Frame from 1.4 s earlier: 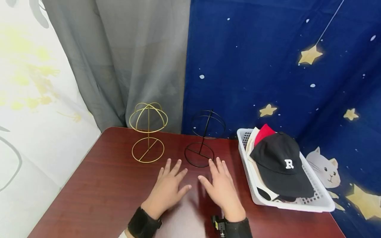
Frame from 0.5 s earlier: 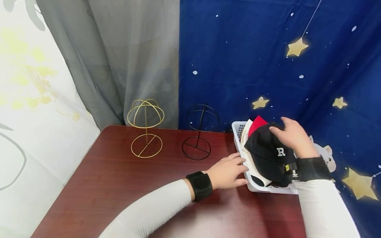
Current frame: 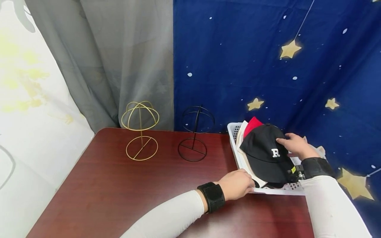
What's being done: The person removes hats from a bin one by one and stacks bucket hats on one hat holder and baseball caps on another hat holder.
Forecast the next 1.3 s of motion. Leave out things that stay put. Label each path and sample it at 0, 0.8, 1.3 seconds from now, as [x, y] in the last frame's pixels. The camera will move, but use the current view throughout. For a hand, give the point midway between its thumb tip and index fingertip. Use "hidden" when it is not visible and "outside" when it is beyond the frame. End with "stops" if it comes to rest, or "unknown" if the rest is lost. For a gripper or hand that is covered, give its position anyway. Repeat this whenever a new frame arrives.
black baseball cap: [267, 152] [267, 148] [243, 144]
left hand: [254, 191] [255, 191] [216, 156]
right hand: [286, 136] [286, 132] [267, 126]

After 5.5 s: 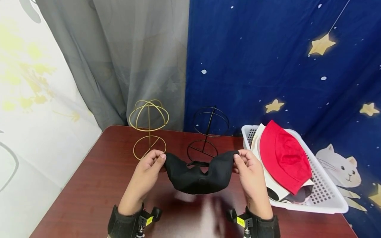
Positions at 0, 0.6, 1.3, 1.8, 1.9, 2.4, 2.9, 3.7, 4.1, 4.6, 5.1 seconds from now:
black baseball cap: [199, 178] [196, 174] [203, 185] [203, 189] [202, 186] [197, 178] [195, 180] [196, 175] [198, 176] [196, 177] [184, 177]
left hand: [168, 158] [162, 155] [174, 171] [179, 178] [177, 174] [165, 157] [165, 157] [160, 155] [162, 155] [163, 155] [150, 155]
right hand: [237, 155] [235, 155] [237, 156] [237, 158] [237, 158] [235, 157] [229, 163] [238, 156] [237, 157] [235, 159] [222, 159]

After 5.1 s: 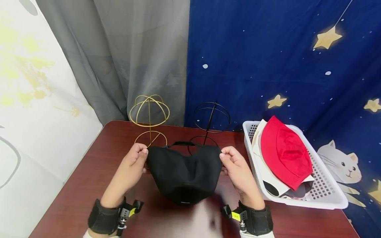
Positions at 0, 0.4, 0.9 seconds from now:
black baseball cap: [185, 173] [154, 139] [149, 108]
left hand: [150, 151] [117, 112] [122, 83]
right hand: [222, 155] [198, 125] [183, 96]

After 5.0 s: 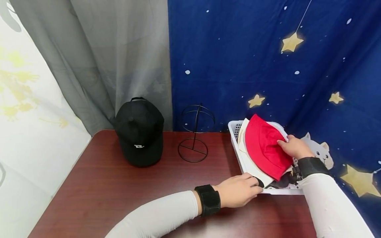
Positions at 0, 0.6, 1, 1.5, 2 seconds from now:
red bucket hat: [268, 147] [267, 147] [265, 145] [261, 141] [251, 134]
left hand: [261, 193] [257, 192] [257, 191] [259, 192] [229, 159]

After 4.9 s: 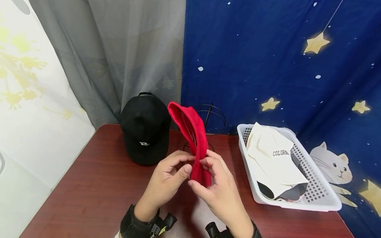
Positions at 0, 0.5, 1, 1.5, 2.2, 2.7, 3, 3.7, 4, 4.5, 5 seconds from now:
red bucket hat: [194, 137] [191, 138] [190, 141] [196, 140] [201, 144] [203, 139] [204, 137] [204, 139] [204, 136] [211, 129] [216, 139]
left hand: [197, 164] [192, 159] [187, 159] [169, 149] [159, 143] [162, 144] [173, 149] [158, 144] [158, 141] [159, 138] [167, 145]
right hand: [197, 172] [198, 172] [206, 167] [225, 160] [252, 151] [254, 150] [243, 152] [258, 147] [258, 146] [265, 149] [264, 155]

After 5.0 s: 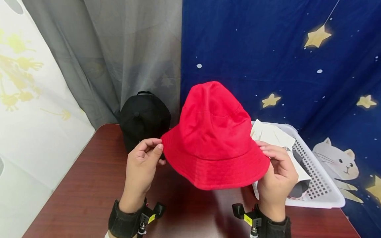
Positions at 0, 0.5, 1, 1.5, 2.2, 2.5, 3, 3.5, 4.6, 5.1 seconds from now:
red bucket hat: [214, 137] [206, 134] [203, 142] [203, 142] [204, 148] [202, 148] [200, 148] [209, 119] [204, 129] [202, 129]
left hand: [165, 143] [162, 141] [159, 140] [161, 144] [168, 150] [163, 146] [157, 143] [173, 112] [179, 133] [176, 131]
right hand: [264, 152] [257, 147] [253, 144] [246, 147] [245, 151] [247, 150] [246, 149] [248, 124] [231, 139] [230, 142]

